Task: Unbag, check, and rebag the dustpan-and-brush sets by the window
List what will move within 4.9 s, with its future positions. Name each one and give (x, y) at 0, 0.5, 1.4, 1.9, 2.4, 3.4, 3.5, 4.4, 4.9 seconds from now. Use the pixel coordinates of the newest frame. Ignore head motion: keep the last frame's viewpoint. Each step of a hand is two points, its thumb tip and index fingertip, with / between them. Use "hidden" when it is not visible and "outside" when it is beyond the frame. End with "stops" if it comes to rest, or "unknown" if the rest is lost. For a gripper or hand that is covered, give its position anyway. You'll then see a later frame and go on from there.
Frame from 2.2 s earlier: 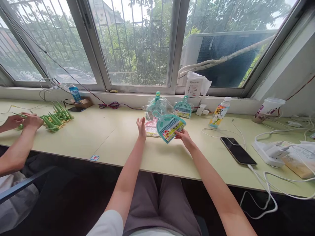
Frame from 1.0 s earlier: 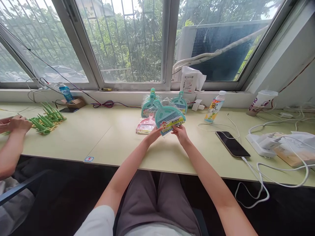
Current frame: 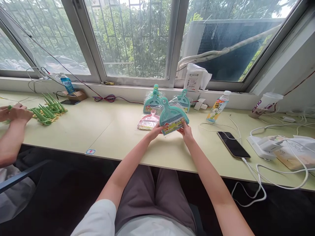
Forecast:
bagged teal dustpan-and-brush set: (172, 118) (172, 115) (168, 115) (164, 121) (168, 121) (168, 114) (168, 114) (178, 114) (181, 105)
left hand: (167, 127)/(167, 121) (169, 127)/(175, 126) (162, 123)/(162, 118) (158, 125)/(161, 124) (163, 129)/(162, 121) (157, 120)/(159, 122) (157, 120)/(159, 122) (148, 120)/(145, 113) (142, 121)/(140, 117)
right hand: (181, 120)/(180, 122) (176, 123)/(177, 121) (174, 124)/(174, 124) (177, 123)/(175, 123) (176, 127)/(176, 123) (175, 123)/(175, 121) (174, 124)/(174, 121) (183, 122)/(185, 122) (184, 112)/(188, 111)

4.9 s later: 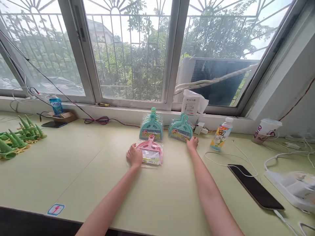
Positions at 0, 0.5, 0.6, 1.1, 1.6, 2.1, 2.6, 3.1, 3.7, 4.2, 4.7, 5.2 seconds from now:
pink dustpan: (150, 151) (150, 151) (150, 151) (150, 151) (150, 151) (150, 151) (155, 150) (160, 154) (165, 143) (165, 144) (170, 146) (172, 146)
pink brush with white bristles: (150, 152) (150, 152) (150, 152) (150, 152) (150, 152) (150, 152) (155, 151) (160, 155) (165, 144) (165, 145) (170, 147) (172, 147)
yellow-green printed label card: (150, 160) (150, 160) (150, 160) (150, 160) (150, 160) (150, 160) (154, 160) (158, 163) (171, 151) (170, 153) (175, 154) (176, 153)
clear plastic bag: (150, 153) (150, 153) (150, 153) (150, 153) (150, 153) (150, 153) (155, 153) (160, 157) (167, 146) (168, 148) (174, 150) (177, 151)
left hand: (139, 150)/(136, 144) (143, 151)/(144, 146) (143, 151)/(145, 147) (144, 150)/(145, 146) (144, 151)/(145, 147) (144, 151)/(146, 147) (145, 151)/(141, 146) (153, 153)/(153, 152) (164, 156)/(161, 146) (162, 155)/(159, 145) (166, 160)/(163, 147) (158, 148)/(161, 145)
right hand: (186, 138)/(190, 136) (184, 133)/(190, 130) (185, 132)/(191, 129) (186, 131)/(195, 129) (186, 132)/(194, 130) (186, 132)/(193, 129) (186, 132)/(195, 130) (180, 148)/(179, 145) (174, 152)/(174, 150) (175, 152)/(173, 147) (176, 151)/(179, 151) (177, 150)/(178, 151)

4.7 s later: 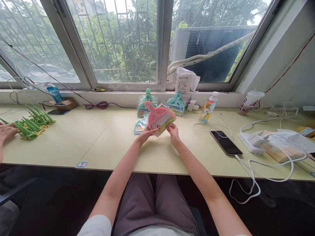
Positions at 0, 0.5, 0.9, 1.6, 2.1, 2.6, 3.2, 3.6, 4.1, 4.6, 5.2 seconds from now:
pink dustpan: (160, 118) (161, 117) (159, 121) (162, 121) (165, 120) (160, 121) (168, 133) (162, 135) (165, 136) (163, 133) (163, 132)
pink brush with white bristles: (160, 119) (161, 118) (159, 122) (162, 122) (165, 120) (160, 123) (168, 133) (161, 135) (166, 134) (165, 131) (214, 131)
yellow-green printed label card: (165, 125) (166, 123) (165, 125) (168, 125) (169, 125) (171, 125) (197, 133) (191, 132) stops
clear plastic bag: (160, 118) (161, 117) (153, 112) (126, 107) (120, 125) stops
left hand: (157, 129)/(156, 121) (151, 121)/(154, 120) (141, 117)/(145, 117) (124, 121)/(126, 120) (143, 121)/(144, 117) (153, 125)/(152, 122) (160, 130)/(162, 128) (158, 130)/(159, 131) (160, 127)/(164, 126) (157, 129)/(161, 123) (152, 129)/(156, 126)
right hand: (166, 123)/(169, 124) (167, 122)/(169, 123) (166, 123)/(167, 122) (169, 122)/(170, 122) (172, 122)/(173, 122) (171, 122)/(171, 126) (189, 118)/(183, 120) (164, 128)/(164, 130) (171, 124)/(169, 129) (164, 126)/(167, 127) (202, 124)/(202, 128)

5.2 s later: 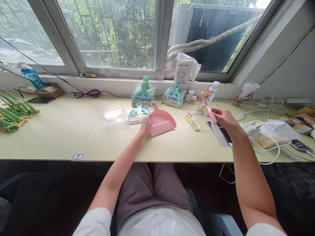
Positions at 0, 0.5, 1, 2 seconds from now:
pink dustpan: (161, 122) (166, 129) (166, 130) (168, 138)
pink brush with white bristles: (213, 120) (191, 134) (192, 133) (168, 137)
left hand: (150, 119)/(154, 116) (155, 121)/(154, 124) (156, 123)/(155, 126) (158, 125)/(162, 126)
right hand: (203, 114)/(202, 117) (187, 128)/(192, 130) (188, 126)/(191, 128) (165, 127)/(168, 130)

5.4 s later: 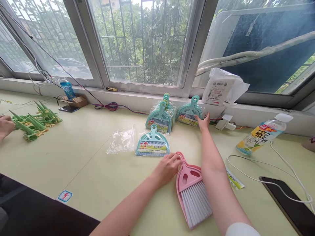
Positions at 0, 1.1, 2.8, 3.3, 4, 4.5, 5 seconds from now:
pink dustpan: (193, 189) (185, 175) (190, 165) (191, 166) (186, 158) (184, 153) (178, 148)
pink brush with white bristles: (193, 187) (185, 174) (188, 168) (189, 169) (186, 159) (184, 154) (177, 149)
yellow-green printed label card: (234, 179) (234, 179) (204, 176) (198, 177) (187, 170) (186, 162) (182, 156)
left hand: (177, 165)/(183, 164) (179, 167)/(179, 160) (181, 166)/(182, 153) (181, 167)/(183, 155) (181, 171)/(180, 153) (178, 166)/(175, 147) (176, 161)/(168, 144)

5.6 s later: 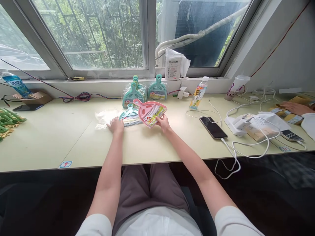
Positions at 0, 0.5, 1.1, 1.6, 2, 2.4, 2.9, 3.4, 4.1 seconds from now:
pink dustpan: (152, 111) (154, 111) (151, 113) (145, 118) (145, 119) (149, 117) (150, 113) (148, 115) (147, 113)
pink brush with white bristles: (152, 112) (154, 111) (151, 113) (145, 118) (145, 119) (149, 117) (150, 114) (148, 116) (147, 114)
clear plastic bag: (107, 119) (126, 106) (129, 114) (129, 114) (128, 112) (131, 107) stops
left hand: (121, 120)/(118, 116) (128, 116)/(133, 109) (131, 121)/(132, 116) (123, 116)/(125, 113) (121, 114)/(124, 112) (129, 113)/(132, 111) (123, 120)/(129, 110) (130, 117)/(131, 107) (133, 114)/(132, 106)

